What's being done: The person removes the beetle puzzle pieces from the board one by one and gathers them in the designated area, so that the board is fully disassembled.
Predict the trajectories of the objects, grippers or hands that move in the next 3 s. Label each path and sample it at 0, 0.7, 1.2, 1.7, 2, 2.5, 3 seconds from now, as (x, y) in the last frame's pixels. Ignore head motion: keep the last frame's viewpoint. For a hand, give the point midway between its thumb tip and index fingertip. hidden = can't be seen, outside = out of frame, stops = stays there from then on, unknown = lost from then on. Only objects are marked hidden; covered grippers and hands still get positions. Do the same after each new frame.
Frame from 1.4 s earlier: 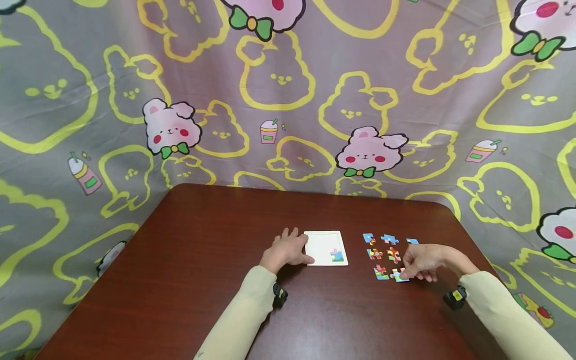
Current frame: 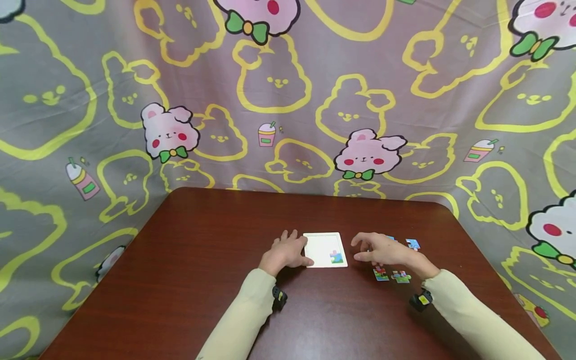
blue, green and pink corner puzzle piece: (336, 257) (336, 257) (335, 258) (336, 258) (340, 258) (367, 254) (391, 263)
right hand: (354, 254) (337, 260) (337, 258) (339, 259) (343, 256) (370, 253) (394, 262)

